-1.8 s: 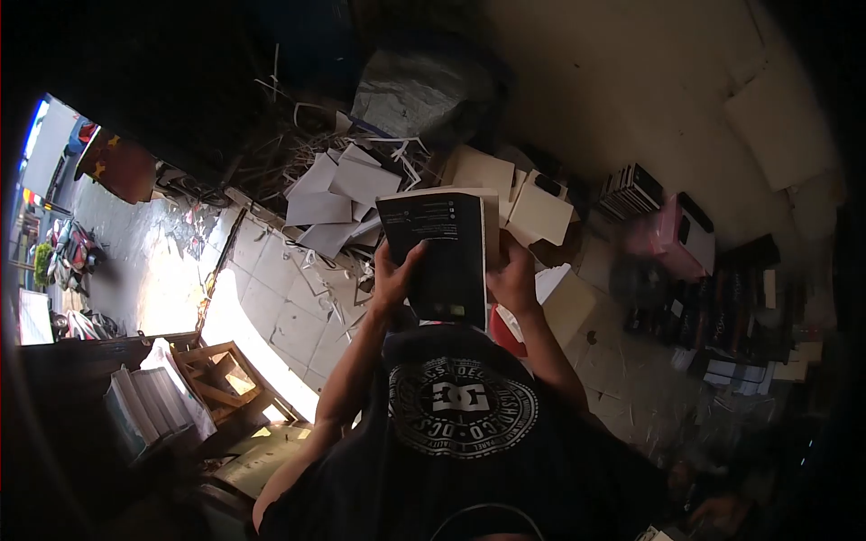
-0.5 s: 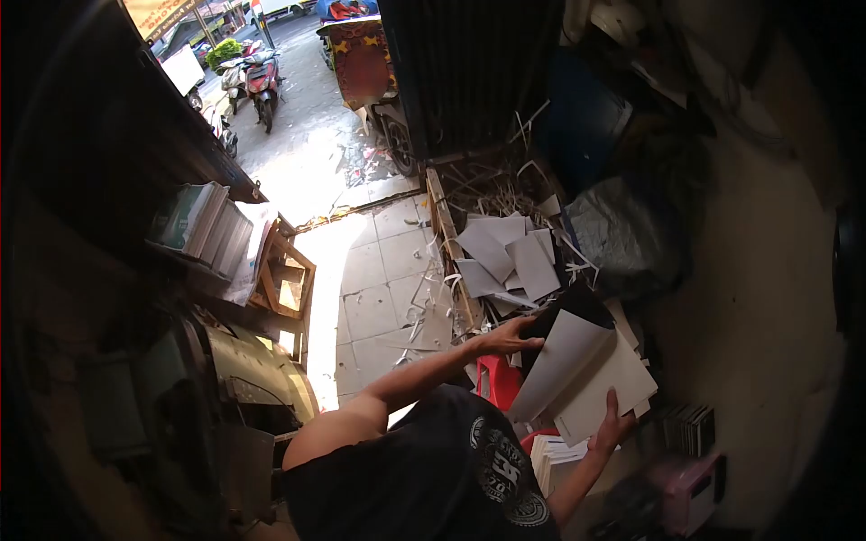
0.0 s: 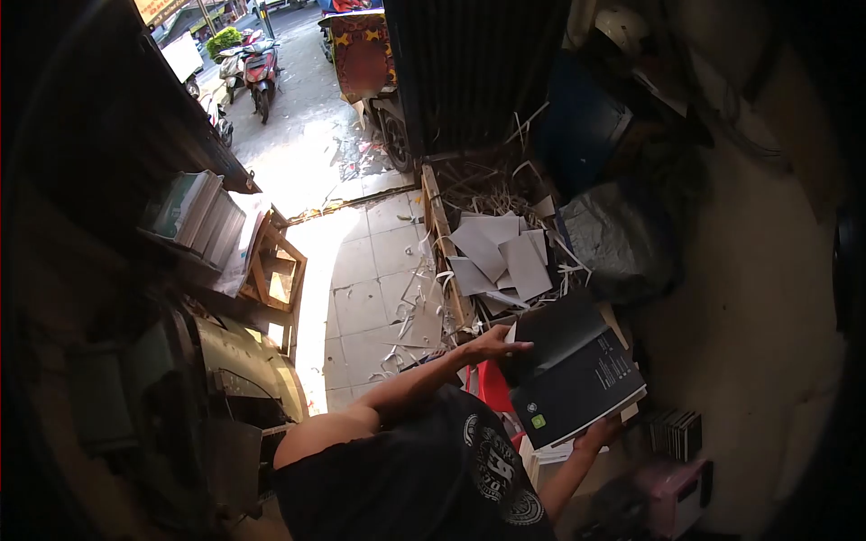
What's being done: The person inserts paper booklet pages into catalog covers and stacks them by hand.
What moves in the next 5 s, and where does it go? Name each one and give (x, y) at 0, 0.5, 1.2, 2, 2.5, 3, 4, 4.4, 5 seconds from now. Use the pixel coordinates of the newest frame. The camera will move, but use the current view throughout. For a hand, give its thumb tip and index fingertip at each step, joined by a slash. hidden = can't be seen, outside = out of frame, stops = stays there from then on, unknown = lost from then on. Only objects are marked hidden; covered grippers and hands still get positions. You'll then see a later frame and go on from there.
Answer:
black catalog cover with white inside: (575, 372) (570, 380) (544, 387) (544, 340) (545, 348) (394, 252) (487, 287) stops
cream booklet page block: (602, 413) (594, 398) (577, 402) (584, 383) (581, 389) (662, 468) (583, 454) (595, 473) (593, 522)
left hand: (530, 346)/(526, 351) (540, 347)/(529, 322) (557, 341)/(569, 347) (541, 319)/(531, 318) (552, 326)/(549, 326) (372, 238)/(377, 244) (525, 426)/(531, 425) (547, 459)/(546, 457) (489, 378)/(484, 379)
right hand: (605, 402)/(610, 394) (589, 396)/(597, 391) (585, 412)/(610, 393) (612, 380)/(610, 374) (607, 382)/(605, 378) (682, 478)/(678, 476) (607, 453)/(603, 450) (620, 481)/(611, 476) (614, 525)/(606, 522)

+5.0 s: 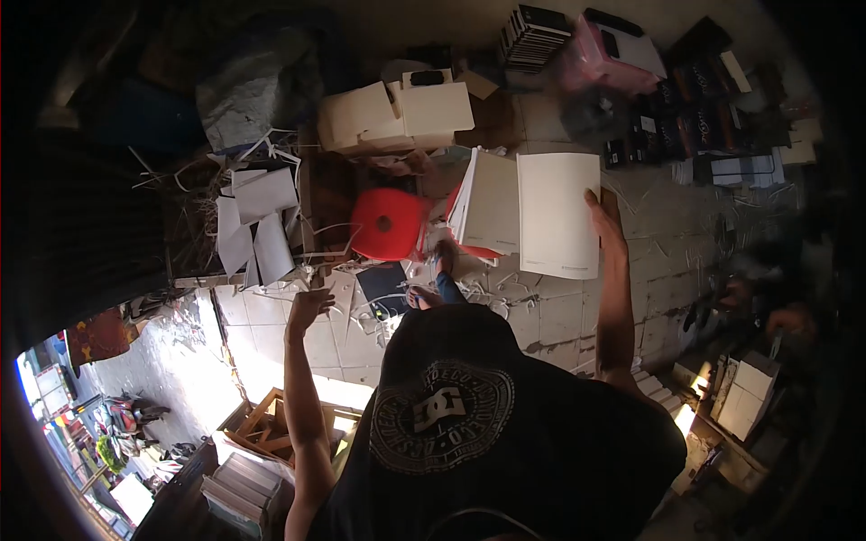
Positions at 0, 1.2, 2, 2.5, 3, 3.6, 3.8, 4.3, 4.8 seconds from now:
cream booklet page block: (559, 214) (499, 197) hidden hidden hidden hidden hidden hidden hidden
stack of cream booklet blocks: (487, 203) (500, 199) (497, 220) (466, 325) (402, 236) (399, 232) (400, 231) (389, 226) (378, 215)
left hand: (329, 298)/(333, 300) (481, 203)/(456, 198) (488, 218)/(472, 197) (431, 320)/(431, 290) (369, 251)/(366, 220) (375, 245)/(361, 207) (371, 244)/(363, 208) (373, 237)/(366, 195) (374, 226)/(375, 188)
right hand: (576, 190)/(572, 191) (497, 211)/(512, 206) (517, 216)/(526, 210) (495, 305)/(491, 296) (399, 252)/(406, 226) (394, 242)/(391, 219) (397, 234)/(395, 210) (398, 244)/(401, 223) (403, 242)/(424, 216)

